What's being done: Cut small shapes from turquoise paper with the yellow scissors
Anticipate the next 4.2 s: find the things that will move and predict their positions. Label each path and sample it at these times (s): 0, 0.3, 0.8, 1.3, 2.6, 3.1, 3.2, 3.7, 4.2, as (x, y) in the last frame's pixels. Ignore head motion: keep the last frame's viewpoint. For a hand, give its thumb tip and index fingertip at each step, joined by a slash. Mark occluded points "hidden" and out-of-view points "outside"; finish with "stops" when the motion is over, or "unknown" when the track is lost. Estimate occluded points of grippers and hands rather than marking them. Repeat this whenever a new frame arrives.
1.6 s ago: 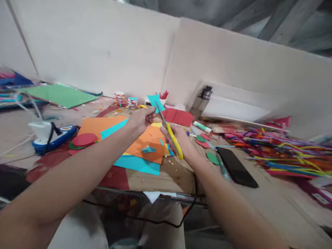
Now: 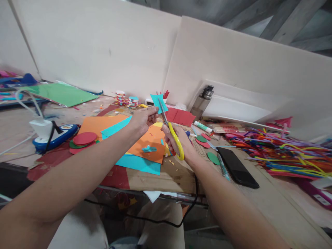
yellow-handled scissors: (170, 127) (169, 127) (169, 127) (169, 128) (185, 120) (188, 119) (190, 118) (188, 117) (172, 127)
small turquoise paper piece: (159, 104) (159, 104) (159, 104) (159, 104) (159, 106) (175, 128) (176, 127) (173, 125) (153, 102)
left hand: (157, 108)/(157, 109) (158, 108)/(157, 109) (158, 108)/(156, 109) (158, 108)/(157, 109) (157, 109)/(153, 111) (171, 130)/(167, 132) (173, 129)/(168, 131) (172, 125)/(166, 128) (151, 103)/(148, 104)
right hand: (160, 127)/(164, 134) (161, 128)/(164, 133) (159, 127)/(164, 135) (159, 127)/(164, 134) (174, 121)/(177, 121) (174, 122)/(179, 118) (175, 121)/(181, 117) (175, 119)/(179, 116) (165, 128)/(169, 135)

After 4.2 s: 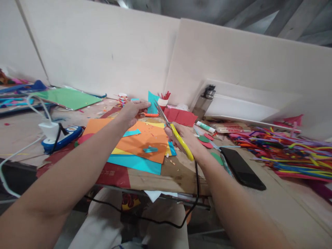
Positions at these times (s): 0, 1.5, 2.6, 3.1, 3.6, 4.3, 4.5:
small turquoise paper piece: (153, 103) (164, 110) (164, 111) (164, 111) (163, 110) (159, 111) (159, 111)
left hand: (151, 104)/(149, 105) (163, 112)/(160, 113) (162, 112)/(161, 112) (162, 112)/(160, 112) (161, 112)/(158, 113) (158, 113)/(154, 116) (158, 113)/(156, 115)

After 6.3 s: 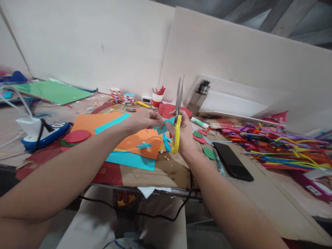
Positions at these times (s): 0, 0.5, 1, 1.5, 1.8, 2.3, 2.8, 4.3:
yellow-handled scissors: (178, 117) (188, 116) (180, 115) (166, 124) stops
small turquoise paper piece: (165, 126) (172, 118) (160, 107) (149, 94) (154, 98) (160, 103) stops
left hand: (164, 125)/(162, 126) (173, 118)/(171, 121) (159, 106)/(156, 108) (146, 96)/(144, 97) (151, 99)/(149, 101) (156, 104)/(156, 105) stops
right hand: (164, 120)/(172, 114) (172, 115)/(180, 110) (169, 114)/(170, 113) (157, 123)/(161, 132) stops

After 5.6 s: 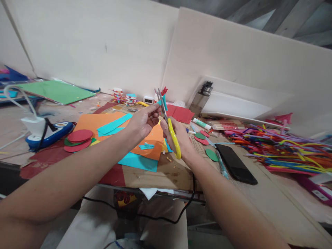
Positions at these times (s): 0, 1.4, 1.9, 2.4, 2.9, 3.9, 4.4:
yellow-handled scissors: (169, 122) (169, 124) (168, 125) (167, 125) (168, 125) (186, 117) (171, 122)
small turquoise paper piece: (162, 103) (162, 103) (160, 105) (158, 106) (154, 108) (166, 116) (156, 105)
left hand: (160, 104)/(158, 106) (159, 104)/(157, 106) (157, 104)/(156, 105) (155, 105)/(153, 106) (154, 110)/(151, 111) (171, 117)/(165, 122) (160, 105)/(156, 108)
right hand: (159, 122)/(164, 131) (161, 124)/(166, 131) (159, 125)/(165, 131) (158, 125)/(165, 132) (159, 124)/(164, 131) (170, 118)/(178, 113) (162, 122)/(168, 127)

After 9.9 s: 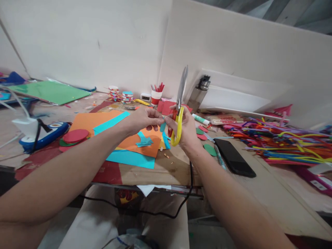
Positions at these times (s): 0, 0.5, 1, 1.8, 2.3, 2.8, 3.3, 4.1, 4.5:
yellow-handled scissors: (179, 109) (168, 116) (175, 113) (188, 111) (169, 118) (167, 120) (166, 121) (167, 120) (172, 112)
small turquoise paper piece: (163, 125) (155, 107) (157, 113) (166, 120) (148, 104) (147, 106) (146, 106) (146, 107) (158, 122)
left hand: (166, 121)/(164, 123) (156, 102)/(151, 105) (160, 109)/(154, 114) (169, 119)/(165, 124) (151, 104)/(147, 108) (148, 107)/(145, 108) (147, 107)/(144, 109) (148, 108)/(144, 110) (158, 128)/(157, 130)
right hand: (166, 113)/(171, 110) (159, 116)/(162, 121) (161, 116)/(166, 113) (170, 113)/(178, 108) (161, 117)/(166, 126) (159, 123)/(162, 129) (158, 123)/(165, 132) (157, 121)/(164, 129) (158, 123)/(165, 112)

